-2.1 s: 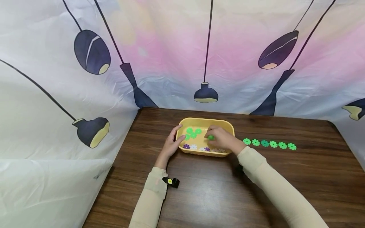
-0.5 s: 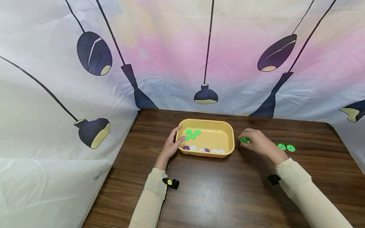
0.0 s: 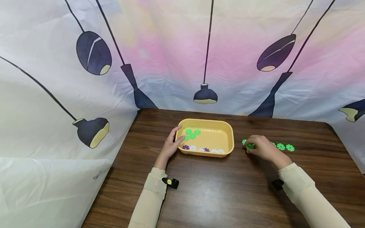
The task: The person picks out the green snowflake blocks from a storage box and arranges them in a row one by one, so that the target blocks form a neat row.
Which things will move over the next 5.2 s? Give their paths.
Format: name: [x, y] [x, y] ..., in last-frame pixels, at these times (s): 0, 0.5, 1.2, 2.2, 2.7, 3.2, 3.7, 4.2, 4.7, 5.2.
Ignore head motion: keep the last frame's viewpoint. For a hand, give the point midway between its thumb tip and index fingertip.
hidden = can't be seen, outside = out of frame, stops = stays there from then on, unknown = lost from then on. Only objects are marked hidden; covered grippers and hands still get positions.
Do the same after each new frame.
green snowflake block: [197, 132] [197, 132] [197, 132] [197, 132] [197, 132] [199, 133] [202, 137] [203, 137] [206, 138] [212, 138]
right hand: [241, 150] [243, 152] [239, 143] [213, 132] [199, 134] [196, 139] [200, 141] [197, 141] [199, 142] [204, 141]

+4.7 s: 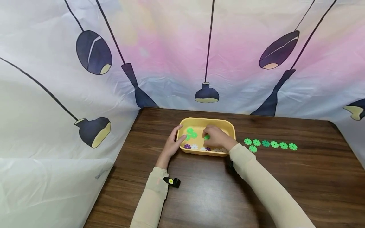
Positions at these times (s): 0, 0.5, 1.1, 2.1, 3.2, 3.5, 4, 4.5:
green snowflake block: [207, 137] [213, 137] [220, 136] [233, 134] [254, 142] [259, 145] [263, 149] [262, 150]
right hand: [200, 141] [206, 140] [211, 138] [225, 136] [245, 144] [250, 147] [255, 150] [255, 151]

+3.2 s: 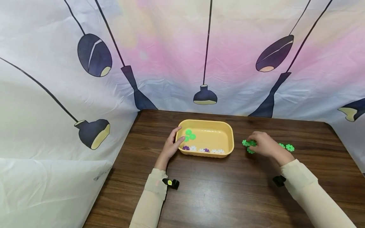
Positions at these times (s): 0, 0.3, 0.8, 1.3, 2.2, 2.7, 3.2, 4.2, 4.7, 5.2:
green snowflake block: [252, 143] [256, 146] [261, 150] stops
right hand: [243, 145] [248, 148] [253, 151] [253, 152] [238, 131] [220, 128] [203, 129] [191, 143] stops

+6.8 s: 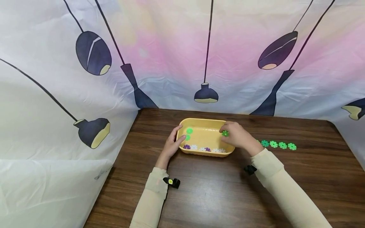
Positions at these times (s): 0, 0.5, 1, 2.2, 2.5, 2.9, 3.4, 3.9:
green snowflake block: [225, 133] [238, 133] [254, 137] [269, 147] [270, 149] [270, 150] hidden hidden
right hand: [217, 135] [230, 135] [245, 139] [261, 150] [263, 151] [262, 151] [251, 141] [226, 132]

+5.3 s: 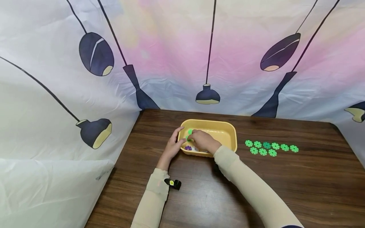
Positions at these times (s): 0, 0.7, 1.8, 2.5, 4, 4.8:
green snowflake block: [189, 139] [202, 141] [204, 141] [210, 140] [236, 134] [255, 139]
right hand: [185, 142] [199, 143] [197, 145] [202, 144] [228, 136] [247, 141]

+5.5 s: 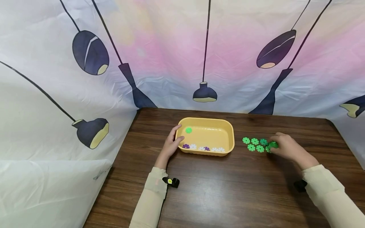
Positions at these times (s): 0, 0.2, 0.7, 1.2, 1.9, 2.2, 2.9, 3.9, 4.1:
green snowflake block: [274, 145] [277, 147] [280, 149] stops
right hand: [265, 147] [269, 148] [272, 151] [272, 151] [253, 137] [241, 133] [216, 127] [189, 131] [186, 132]

